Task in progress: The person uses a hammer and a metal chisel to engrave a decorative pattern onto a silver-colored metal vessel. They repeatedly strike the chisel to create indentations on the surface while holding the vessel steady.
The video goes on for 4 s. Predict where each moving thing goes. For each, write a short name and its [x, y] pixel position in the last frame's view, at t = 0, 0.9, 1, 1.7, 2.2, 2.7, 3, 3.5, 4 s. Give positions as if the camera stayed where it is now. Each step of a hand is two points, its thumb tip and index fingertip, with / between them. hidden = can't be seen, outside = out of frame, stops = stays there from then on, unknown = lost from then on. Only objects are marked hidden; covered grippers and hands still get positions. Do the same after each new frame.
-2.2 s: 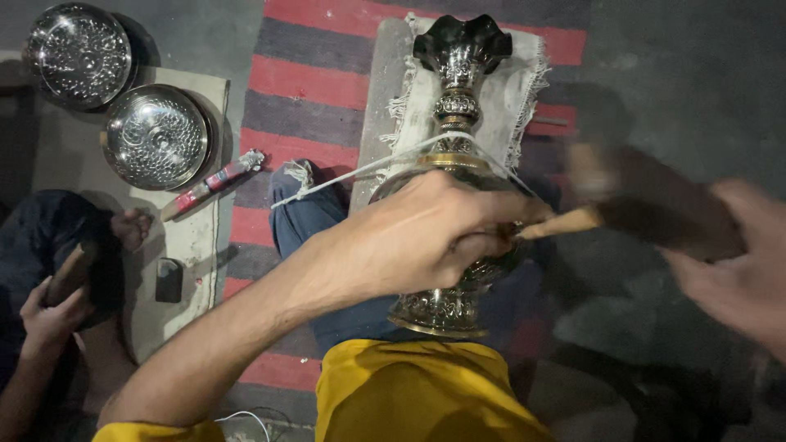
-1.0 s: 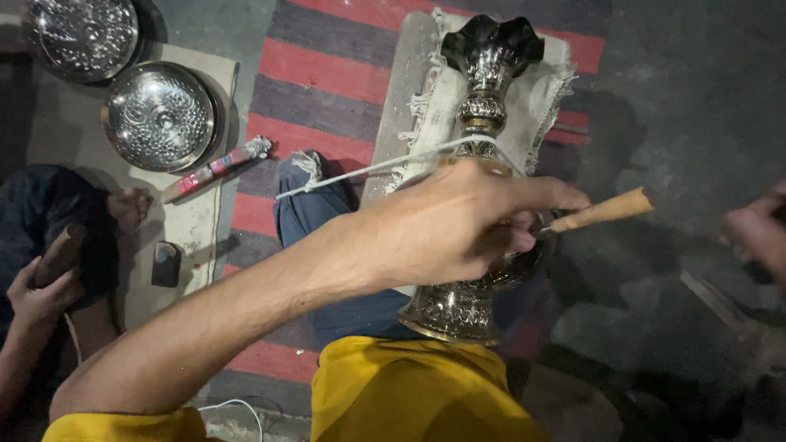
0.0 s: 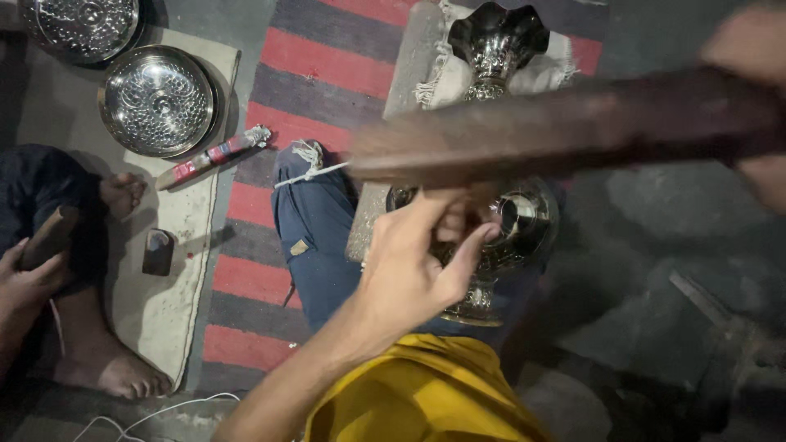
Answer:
wooden-handled metal chisel: [473, 203] [455, 160] [453, 154] [596, 261] [550, 222] [536, 195] [519, 205] [523, 186] [546, 205]
dark wooden mallet stick: [571, 126] [574, 139] [777, 71] [761, 294] [684, 206] [652, 174] [633, 154] [677, 148] hidden
left hand: [490, 231]/[482, 189] [454, 217]/[448, 184] [464, 198]/[463, 136] [530, 247]/[591, 247] [508, 236]/[552, 199] [498, 227]/[522, 181] [495, 233]/[513, 184] [493, 230]/[529, 184] [511, 238]/[539, 192]
right hand: [682, 135]/[696, 126] [690, 170]/[702, 159] [688, 182]/[701, 172] [689, 291]/[696, 282] [700, 220]/[708, 212] [713, 163]/[725, 153] [718, 170]/[732, 160] [719, 183]/[735, 173] [707, 184]/[723, 177]

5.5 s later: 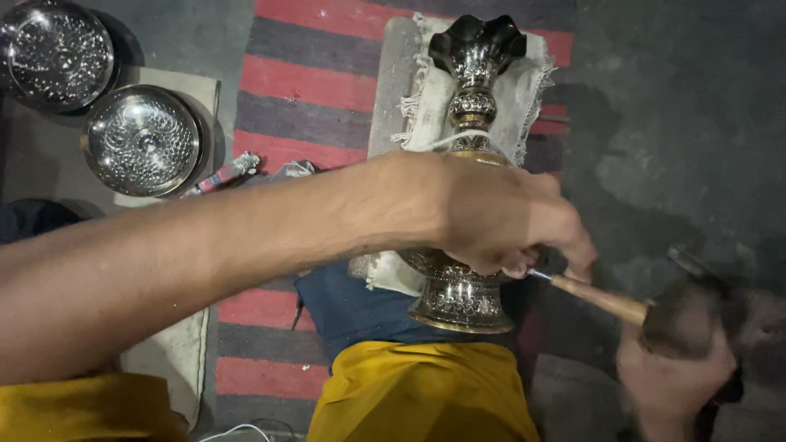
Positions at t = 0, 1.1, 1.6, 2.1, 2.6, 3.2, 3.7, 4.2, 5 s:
wooden-handled metal chisel: [583, 292] [575, 300] [593, 221] [583, 225] [546, 221] [585, 223] [593, 272] [614, 243] [602, 291]
dark wooden mallet stick: [682, 322] [675, 333] [737, 252] [753, 237] [668, 190] [770, 231] [750, 298] [732, 285] [730, 322]
left hand: [524, 277]/[588, 284] [525, 277]/[595, 293] [519, 239]/[589, 210] [510, 236]/[575, 208] [499, 240]/[548, 199] [527, 246]/[577, 212] [529, 265]/[591, 257] [540, 259]/[611, 243] [533, 272]/[609, 282]
right hand: [633, 312]/[665, 317] [635, 297]/[668, 294] [654, 290]/[655, 277] [684, 236]/[691, 234] [687, 211]/[700, 213] [671, 223]/[670, 238] [683, 286]/[689, 293] [644, 306]/[652, 309] [657, 303]/[679, 297]

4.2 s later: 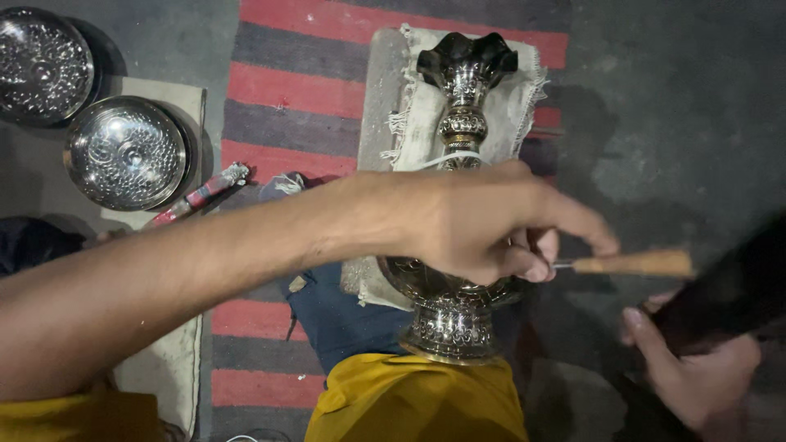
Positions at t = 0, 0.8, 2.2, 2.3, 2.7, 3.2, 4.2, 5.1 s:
wooden-handled metal chisel: [608, 264] [596, 312] [523, 218] [523, 218] [489, 221] [502, 220] [548, 207] [350, 116]
dark wooden mallet stick: [727, 295] [725, 334] [682, 38] [663, 55] [597, 115] [591, 113] [661, 229] [570, 247]
left hand: [533, 279]/[605, 263] [527, 292]/[603, 302] [500, 253]/[518, 212] [492, 252]/[515, 209] [485, 259]/[482, 211] [490, 259]/[494, 216] [479, 219]/[524, 190] [381, 132]/[352, 94]
right hand: [639, 315]/[648, 317] [652, 314]/[675, 307] [661, 137]/[668, 110] [663, 144]/[670, 116] [665, 151]/[669, 117] [662, 156]/[661, 116] [626, 268]/[653, 259] [532, 258]/[531, 249]

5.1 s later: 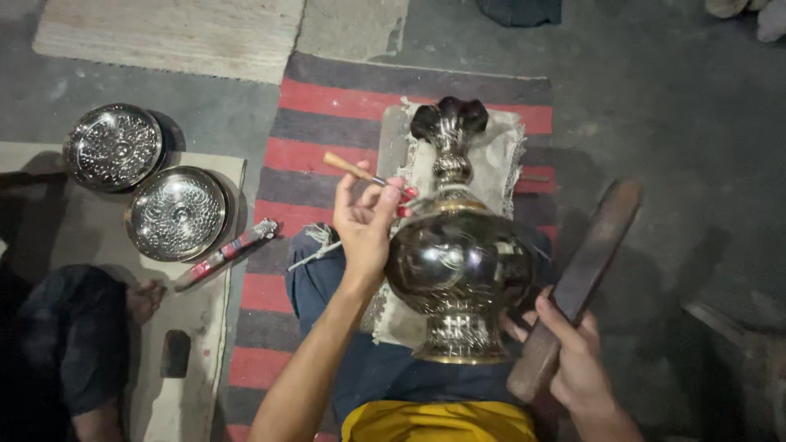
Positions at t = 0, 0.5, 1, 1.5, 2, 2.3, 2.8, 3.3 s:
wooden-handled metal chisel: [366, 174] [545, 237] [585, 322] [582, 382] [580, 375] [582, 319] [537, 254] [541, 256]
dark wooden mallet stick: [577, 289] [670, 313] [742, 390] outside outside [756, 402] [672, 264] [761, 257]
left hand: [393, 186]/[368, 157] [496, 267]/[543, 230] [509, 307]/[585, 316] [518, 342]/[596, 390] [524, 335]/[585, 372] [509, 311]/[576, 317] [489, 276]/[529, 252] [485, 282]/[527, 252]
right hand: [542, 301]/[539, 293] [623, 348]/[606, 327] [691, 378]/[699, 363] [697, 400]/[704, 380] [691, 401]/[696, 376] [710, 383]/[703, 357] [675, 281]/[687, 273] [683, 276]/[690, 267]

